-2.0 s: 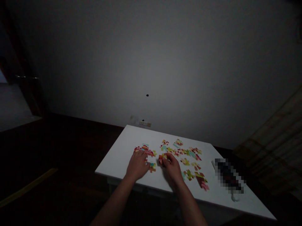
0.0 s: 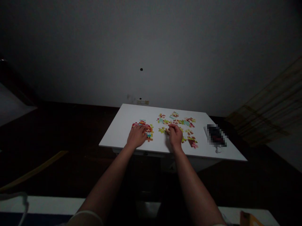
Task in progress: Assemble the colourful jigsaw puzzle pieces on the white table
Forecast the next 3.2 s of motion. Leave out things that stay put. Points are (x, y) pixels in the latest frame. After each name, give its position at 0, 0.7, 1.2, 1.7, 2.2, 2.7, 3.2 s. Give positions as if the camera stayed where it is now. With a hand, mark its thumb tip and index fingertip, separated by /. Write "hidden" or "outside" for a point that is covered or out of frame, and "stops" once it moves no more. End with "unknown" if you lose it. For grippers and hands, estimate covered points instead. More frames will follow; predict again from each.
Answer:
left hand: (145, 134)/(148, 128) (148, 133)/(145, 126) (138, 129)/(140, 127) (131, 132)/(130, 127) (131, 134)/(131, 129) (132, 133)/(130, 130) (134, 136)/(135, 130)

